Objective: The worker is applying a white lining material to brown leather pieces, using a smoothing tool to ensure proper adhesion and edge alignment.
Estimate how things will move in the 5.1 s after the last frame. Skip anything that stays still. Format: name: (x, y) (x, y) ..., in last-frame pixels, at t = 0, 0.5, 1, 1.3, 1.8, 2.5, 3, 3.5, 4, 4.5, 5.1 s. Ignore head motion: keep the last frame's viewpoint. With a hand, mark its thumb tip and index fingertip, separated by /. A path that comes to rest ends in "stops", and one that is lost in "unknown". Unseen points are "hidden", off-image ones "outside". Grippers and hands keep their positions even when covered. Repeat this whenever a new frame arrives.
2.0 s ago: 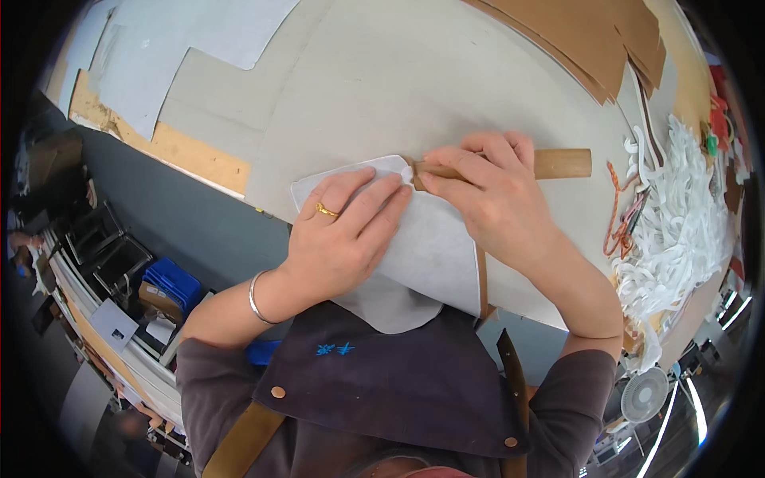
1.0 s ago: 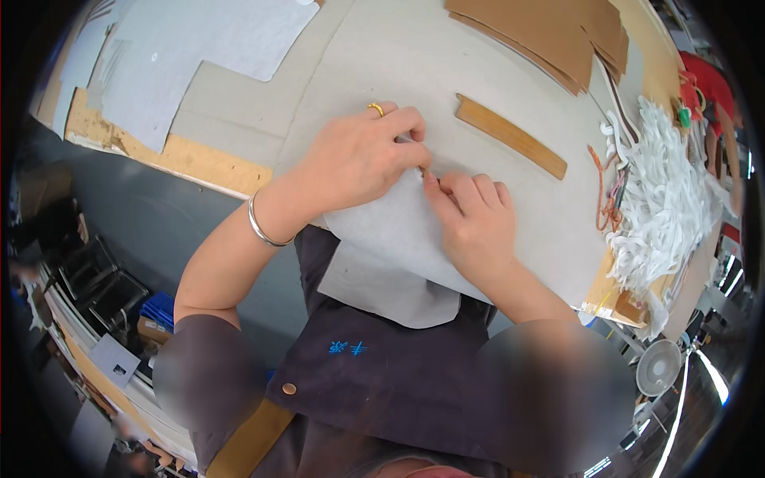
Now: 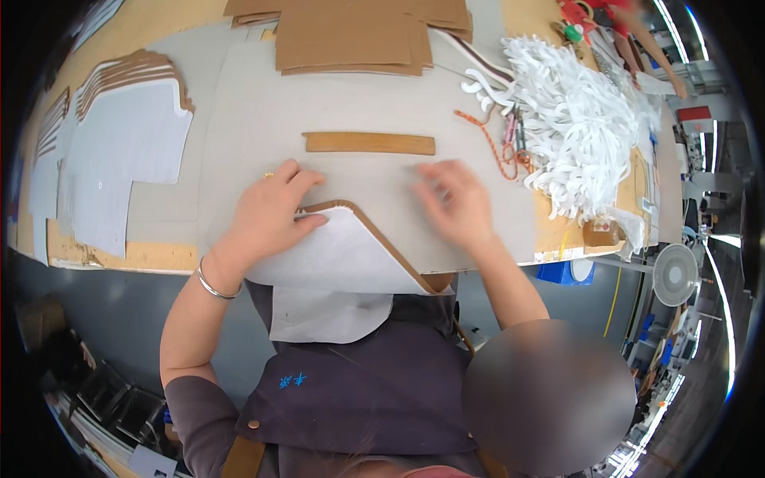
brown leather panel with white lining: (335, 261) (360, 105) (337, 179) (329, 192) (325, 177) (315, 183) (319, 183) stops
metal thread snips with orange cord: (519, 131) (541, 115) (558, 102) (565, 98) (299, 267) (291, 277) (299, 277) (294, 277) (296, 277) (293, 280) (301, 274)
left hand: (313, 203)/(317, 186) (122, 137)/(127, 118) (300, 287)/(302, 279) (293, 279)/(301, 277) (300, 280)/(303, 276) (302, 287)/(301, 279) (304, 289)/(304, 283) (303, 290)/(301, 278) (306, 293)/(304, 280) stops
right hand: (423, 189)/(422, 171) (523, 135)/(536, 122) (559, 102)/(561, 99) (568, 98)/(560, 92) (315, 272)/(322, 249) (310, 281)/(320, 259) (311, 282)/(327, 265) (308, 279)/(321, 262) (307, 283)/(324, 267) (305, 283)/(322, 265) (313, 280)/(326, 261)

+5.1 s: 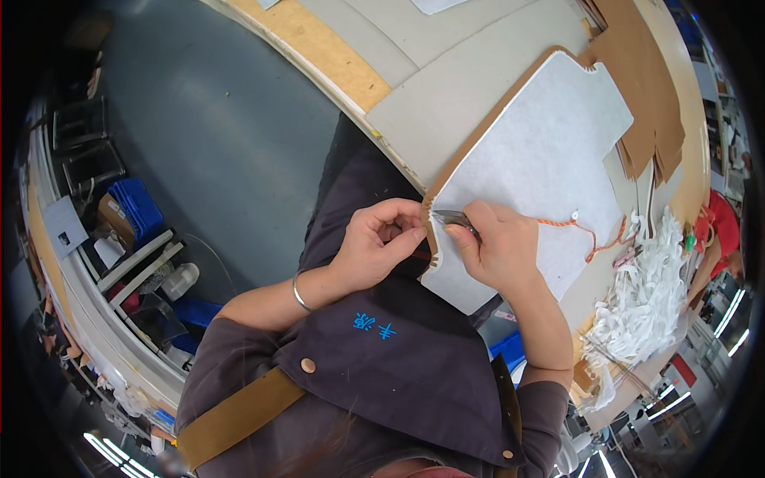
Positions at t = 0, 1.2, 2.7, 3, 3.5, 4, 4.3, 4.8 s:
brown leather panel with white lining: (538, 171) (539, 170) (541, 173) (539, 174) (534, 172) (544, 185) stops
metal thread snips with orange cord: (457, 219) (444, 215) (451, 211) (449, 214) (513, 202) (464, 212) (457, 216) (451, 216)
right hand: (443, 227)/(468, 224) (435, 224)/(462, 224) (435, 223)/(460, 226) (438, 220)/(465, 222) (490, 202)/(497, 206) (451, 220)/(476, 222) (444, 223)/(474, 229) (441, 224)/(465, 227)

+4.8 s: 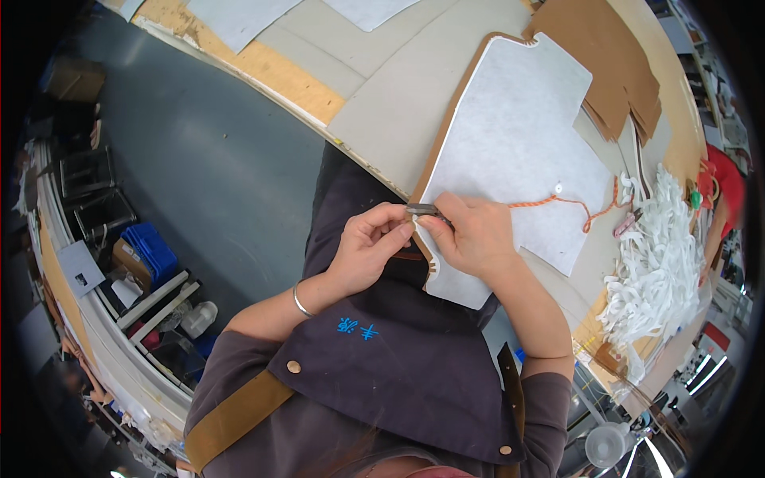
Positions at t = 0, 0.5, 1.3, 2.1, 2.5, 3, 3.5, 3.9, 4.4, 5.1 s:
brown leather panel with white lining: (512, 161) (506, 191) (490, 221) (496, 186) (494, 183) (490, 177) (493, 180) (490, 175) (489, 182) (488, 183)
metal thread snips with orange cord: (429, 210) (523, 152) (510, 211) (441, 216) (436, 223) (432, 222) (434, 224) (430, 218) (433, 220) (424, 219)
left hand: (409, 229)/(420, 217) (449, 265)/(454, 264) (458, 296)/(461, 288) (411, 224)/(416, 223) (411, 233)/(418, 221) (410, 239)/(418, 228) (409, 240)/(417, 227) (408, 239)/(418, 225) (409, 240)/(416, 225) (404, 239)/(412, 220)
right hand: (420, 219)/(445, 219) (516, 160)/(508, 179) (496, 221)/(496, 224) (429, 228)/(459, 218) (428, 232)/(457, 219) (428, 234)/(457, 218) (425, 235)/(454, 222) (424, 229)/(455, 217) (422, 231)/(451, 222) (419, 229)/(445, 222)

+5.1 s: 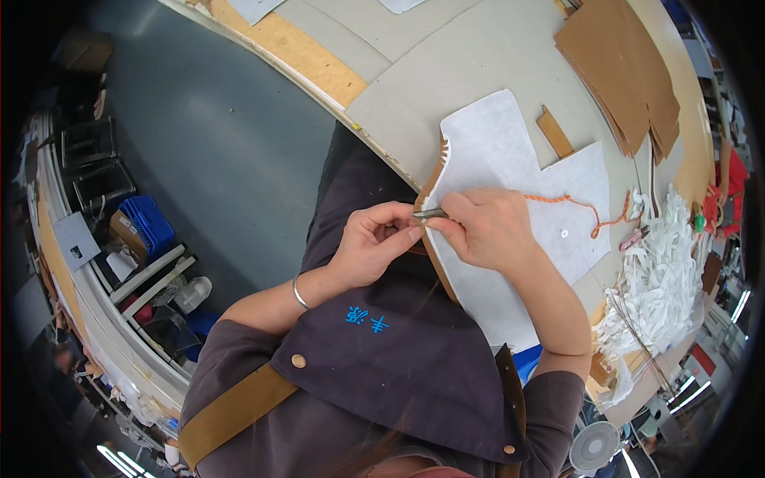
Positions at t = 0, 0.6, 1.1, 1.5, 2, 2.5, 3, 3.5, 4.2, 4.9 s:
brown leather panel with white lining: (506, 184) (507, 184) (507, 186) (507, 191) (508, 191) (499, 223) (495, 134) (496, 118) (476, 32) (473, 159)
flat wooden smoothing tool: (556, 135) (556, 135) (556, 135) (556, 135) (556, 135) (556, 135) (576, 168) (607, 178) (622, 287) (619, 303)
metal thread snips with orange cord: (436, 214) (436, 210) (437, 208) (439, 208) (439, 208) (545, 201) (649, 248) stops
left hand: (414, 233)/(424, 214) (417, 232)/(425, 215) (415, 230)/(425, 206) (416, 232)/(425, 208) (416, 232)/(424, 204) (409, 199)/(419, 201) (230, 100)/(222, 70) (622, 107)/(657, 142) (498, 142)/(507, 138) (487, 280)/(528, 260)
right hand: (430, 224)/(458, 219) (430, 220)/(461, 216) (429, 216)/(459, 217) (428, 215)/(455, 218) (430, 214)/(457, 218) (534, 205)/(541, 207) (578, 176)/(597, 155) (596, 160)/(600, 151) (617, 268)/(607, 260) (623, 290)/(597, 293)

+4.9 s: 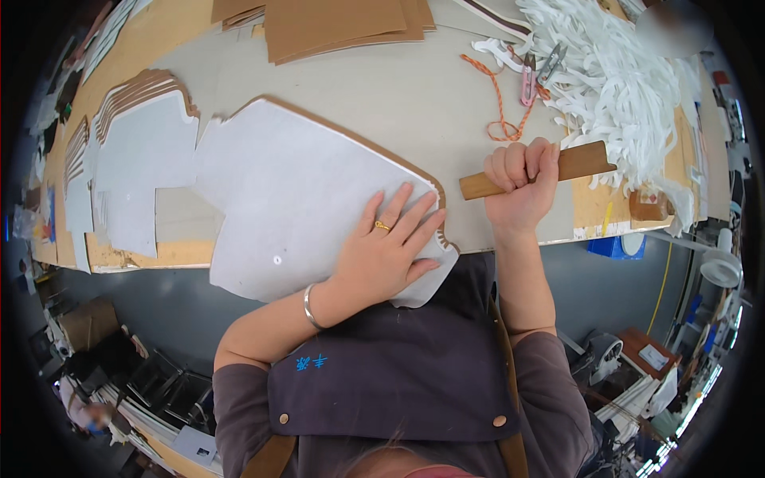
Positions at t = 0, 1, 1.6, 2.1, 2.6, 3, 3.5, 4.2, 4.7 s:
brown leather panel with white lining: (317, 203) (317, 207) (334, 211) (370, 251) stops
flat wooden smoothing tool: (538, 170) (490, 158) (505, 182) (474, 125) (444, 132) (487, 130) (515, 173) (435, 138) (427, 131)
left hand: (428, 261)/(440, 215) (436, 257)/(440, 220) (366, 204)/(356, 158) (425, 249)/(425, 215) stops
right hand: (552, 141)/(529, 174) (507, 157)/(494, 184) (492, 163)/(485, 191) (471, 101)/(469, 138) (435, 118)/(445, 151) (478, 116)/(474, 149) (496, 153)/(487, 175) (409, 139)/(426, 160) (402, 130)/(423, 150)

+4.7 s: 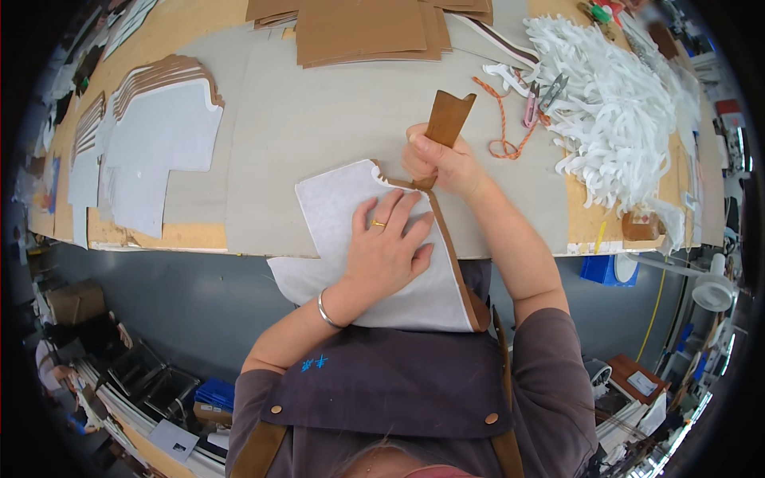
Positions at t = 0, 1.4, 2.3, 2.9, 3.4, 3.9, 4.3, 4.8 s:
brown leather panel with white lining: (368, 253) (378, 127) (359, 14) (372, 0) stops
flat wooden smoothing tool: (441, 136) hidden (490, 120) stops
brown leather panel with white lining: (158, 141) (158, 141) (158, 141) (155, 141) (116, 150) (305, 213) (321, 211) (324, 206)
left hand: (425, 247)/(429, 217) (423, 263)/(436, 211) (218, 53)/(207, 32) (217, 149)/(210, 141) (150, 152)/(157, 152) (368, 223)/(375, 192) (414, 186)/(433, 170) (413, 181)/(424, 174)
right hand: (418, 134)/(434, 156) (521, 116)/(495, 106) (494, 36)/(501, 11) (375, 133)/(366, 122) (370, 147)/(362, 137) (434, 182)/(438, 172) (443, 195)/(451, 172) (443, 192)/(449, 183)

